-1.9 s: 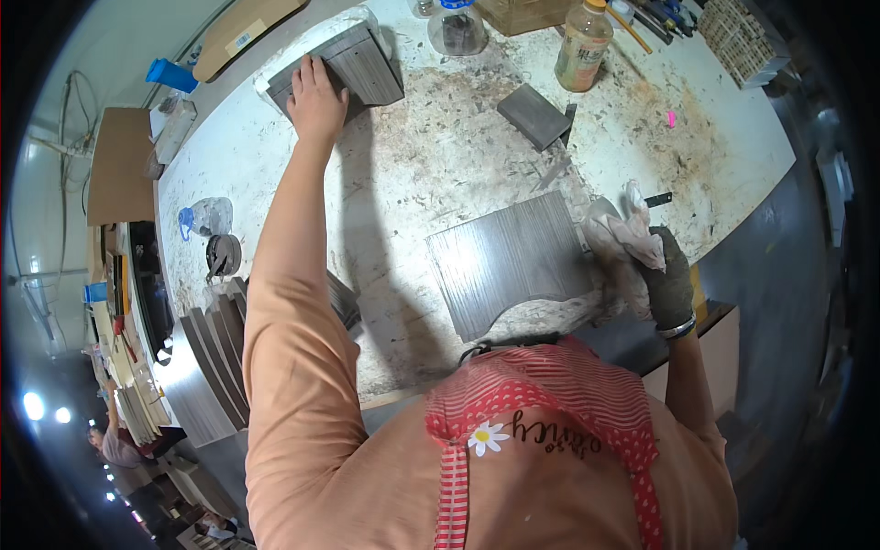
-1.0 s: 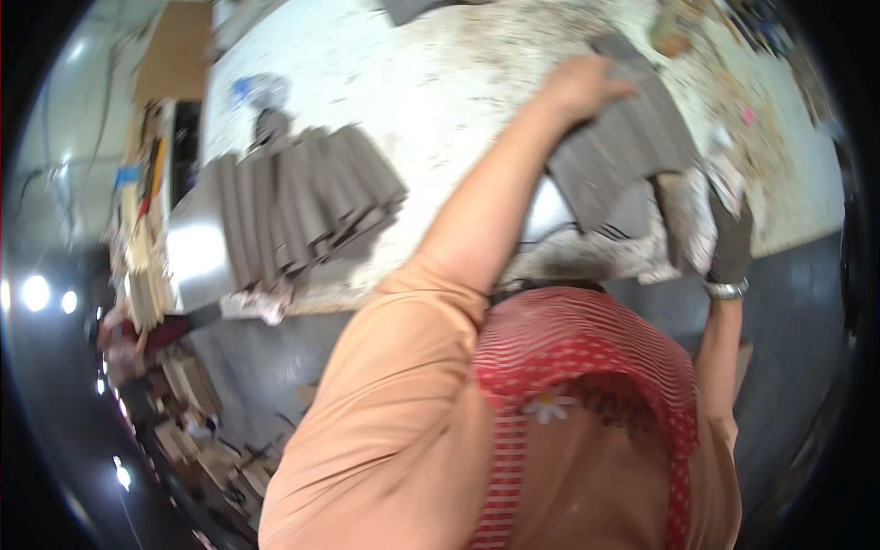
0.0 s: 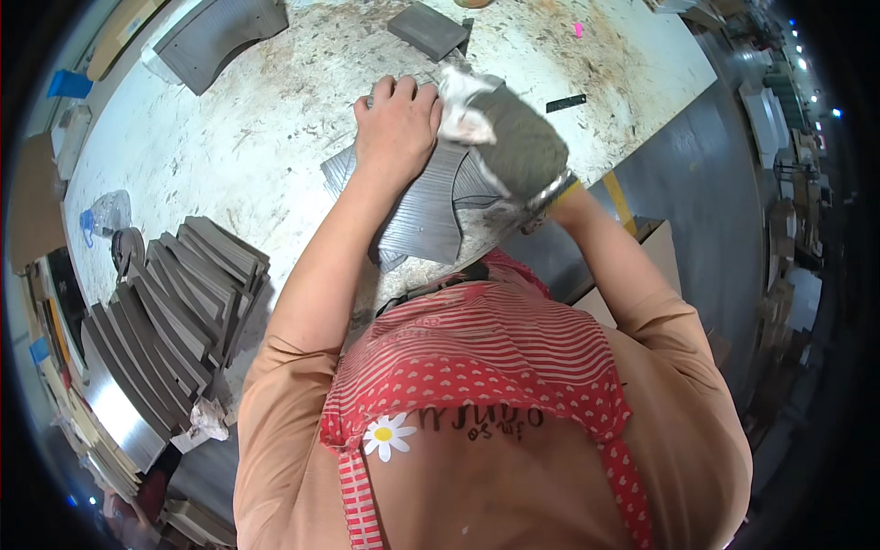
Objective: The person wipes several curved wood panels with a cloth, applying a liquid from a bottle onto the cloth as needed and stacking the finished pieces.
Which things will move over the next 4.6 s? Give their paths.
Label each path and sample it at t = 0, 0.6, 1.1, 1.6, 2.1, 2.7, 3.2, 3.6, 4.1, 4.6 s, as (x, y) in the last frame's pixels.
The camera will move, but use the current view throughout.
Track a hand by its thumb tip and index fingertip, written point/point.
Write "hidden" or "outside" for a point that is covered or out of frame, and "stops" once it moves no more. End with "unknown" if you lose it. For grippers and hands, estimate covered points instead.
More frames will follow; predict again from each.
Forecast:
stained white cloth: (465, 107) (448, 122) (482, 114) (508, 111) (542, 121) (529, 116) (525, 98) (414, 145) (270, 263) (218, 316)
curved gray wood panel: (419, 199) (414, 203) (421, 192) (421, 177) (397, 175) (236, 30) (211, 50) stops
curved gray wood panel: (121, 406) (121, 406) (121, 406) (121, 406) (121, 406) (121, 406) (121, 406) (121, 406) (134, 344) (135, 347)
left hand: (434, 105)/(428, 91) (434, 109)/(425, 96) (437, 102)/(431, 89) (437, 111)/(429, 96) (382, 121)/(350, 109) (246, 6)/outside outside unknown
right hand: (476, 128)/(473, 104) (468, 156)/(451, 129) (504, 132)/(499, 118) (512, 126)/(506, 110) (544, 131)/(540, 102) (533, 125)/(532, 106) (540, 89)/(540, 59) (441, 128)/(416, 81) (250, 250)/(231, 247) (158, 318)/(180, 331)

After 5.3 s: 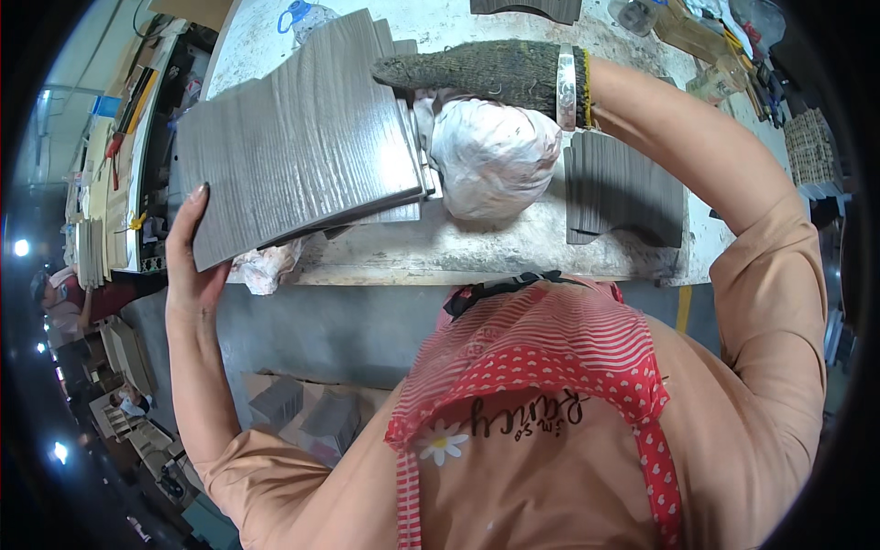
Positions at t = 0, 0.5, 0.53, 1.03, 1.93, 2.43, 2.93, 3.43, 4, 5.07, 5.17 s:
stained white cloth: (491, 155) (481, 163) (481, 164) (569, 149) (767, 238) (708, 123) (608, 107) (684, 133) stops
curved gray wood panel: (300, 148) (300, 129) (300, 127) (360, 87) (611, 165) (629, 174) (672, 143) (598, 171) stops
bunch of curved gray wood panels: (309, 159) (312, 145) (312, 145) (386, 111) (655, 184) (663, 185) (680, 162) (657, 187) (664, 186) (673, 184) (676, 185)
left hand: (194, 186)/(218, 175) (205, 154)/(237, 146) (206, 154)/(239, 146) (234, 115)/(270, 109) (614, 163)/(572, 132) (628, 205)/(580, 135) (620, 194)/(578, 136) (599, 166)/(581, 134) (593, 161)/(583, 137) stops
right hand: (409, 61)/(411, 99) (408, 78)/(413, 109) (408, 79)/(409, 104) (516, 23)/(510, 46) (765, 204)/(761, 198) (685, 133)/(676, 103) (634, 140)/(614, 103) (684, 173)/(676, 131) (678, 172)/(675, 129) stops

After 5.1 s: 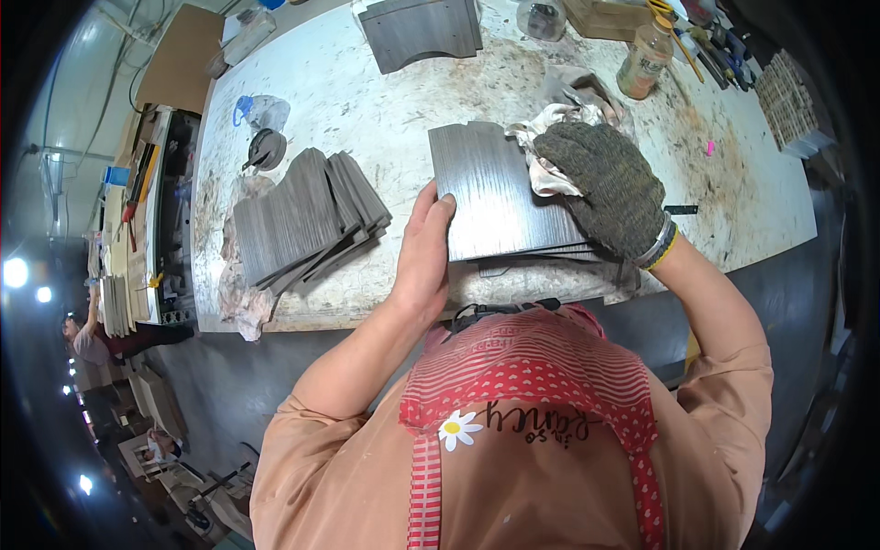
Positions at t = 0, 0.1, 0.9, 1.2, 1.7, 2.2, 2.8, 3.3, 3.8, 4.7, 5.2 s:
stained white cloth: (554, 137) (552, 139) (452, 115) (539, 82) (666, 180) (706, 144) (498, 159) (690, 186) (668, 213) (646, 133) (463, 135)
curved gray wood panel: (502, 195) (502, 198) (521, 220) (518, 197) (523, 194) (533, 134) (569, 139) (537, 115) (412, 46) (415, 38) (415, 38)
bunch of curved gray wood panels: (509, 206) (509, 207) (527, 232) (525, 211) (480, 195) stops
left hand: (452, 200)/(461, 176) (450, 201)/(459, 177) (478, 242)/(463, 207) (465, 236)/(441, 201) (496, 247)/(526, 198) (514, 75)/(496, 84) (509, 105)/(491, 108) (522, 51)/(513, 50) (400, 14)/(397, 10) (556, 282)/(591, 243) (561, 261)/(591, 232)
right hand: (554, 188)/(541, 139) (555, 188)/(541, 141) (459, 167)/(434, 152) (551, 122)/(536, 99) (685, 169)/(681, 147) (730, 146)/(732, 120) (488, 230)/(465, 207) (700, 178)/(698, 161) (685, 190)/(688, 179) (660, 133)/(646, 113) (480, 180)/(460, 159)

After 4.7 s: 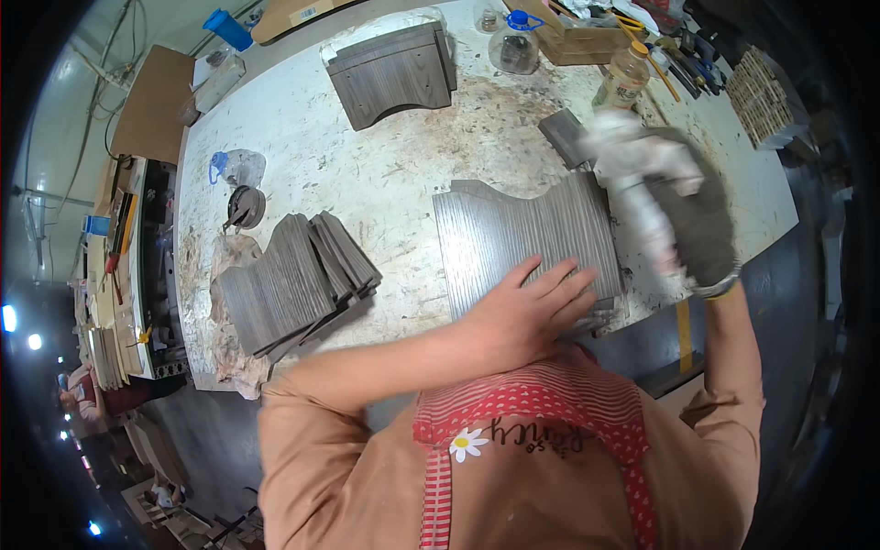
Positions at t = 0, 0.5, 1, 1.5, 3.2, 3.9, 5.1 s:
stained white cloth: (635, 181) (452, 187) (532, 217) (557, 250) stops
small gray sandpaper piece: hidden hidden hidden hidden (452, 125) (502, 120) (463, 70)
left hand: (551, 329)/(582, 290) (554, 310)/(582, 278) (563, 308)/(594, 289) (188, 213)/(200, 210) (439, 163)/(470, 92) (487, 136)/(485, 103) (392, 82)/(386, 30)
right hand: (652, 186)/(637, 164) (471, 238)/(449, 218) (556, 276)/(528, 240) (570, 253)/(542, 183) (479, 90)/(441, 109) (509, 124)/(501, 73) (476, 78)/(461, 51)

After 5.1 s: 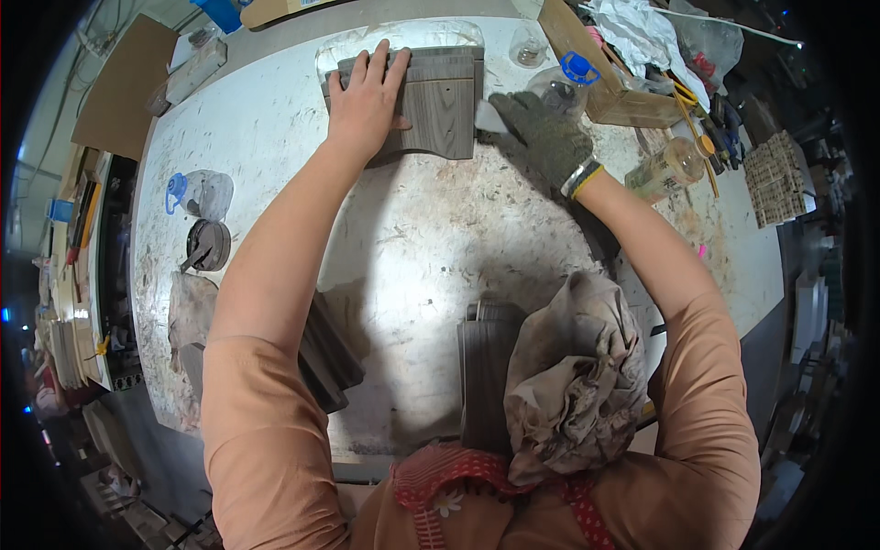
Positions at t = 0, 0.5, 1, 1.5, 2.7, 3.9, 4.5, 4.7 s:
stained white cloth: (575, 378) (575, 378) (575, 378) (575, 378) (575, 378) (575, 378) (552, 366) (564, 359)
small gray sandpaper piece: (491, 118) (487, 151) (485, 153) (481, 155) (483, 152) (496, 313) (176, 299) hidden
right hand: (506, 132)/(493, 94) (510, 159)/(491, 130) (503, 164)/(487, 135) (502, 159)/(486, 136) (496, 161)/(485, 136) (507, 353)/(503, 214) (552, 411)/(576, 345) (570, 393)/(572, 357)

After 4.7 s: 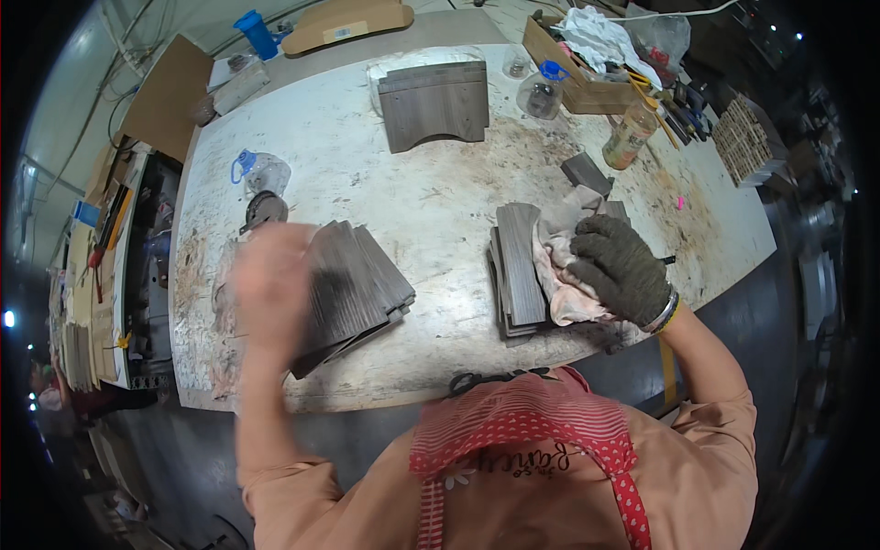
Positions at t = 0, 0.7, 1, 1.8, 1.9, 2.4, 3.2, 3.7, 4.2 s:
stained white cloth: (571, 264) (632, 135) (566, 138) (627, 142) (659, 145) (627, 237) (563, 188) (644, 195) (632, 169)
curved gray wood panel: (433, 111) (433, 111) (433, 111) (407, 87) (431, 82) (549, 295) (554, 307) (560, 295) (550, 296)
left hand: (307, 256)/(309, 242) (497, 231)/(503, 199) (377, 115)/(352, 108) (354, 50)/(350, 59) (368, 18)/(367, 28) (553, 196)/(534, 194) (554, 194)/(539, 196) (555, 198)/(539, 193) (651, 141)/(639, 142)
right hand: (580, 270)/(572, 238) (638, 145)/(641, 128) (581, 151)/(581, 128) (644, 159)/(646, 139) (674, 166)/(676, 145) (656, 274)/(656, 248) (578, 223)/(581, 214) (665, 198)/(651, 166) (682, 187)/(677, 160)

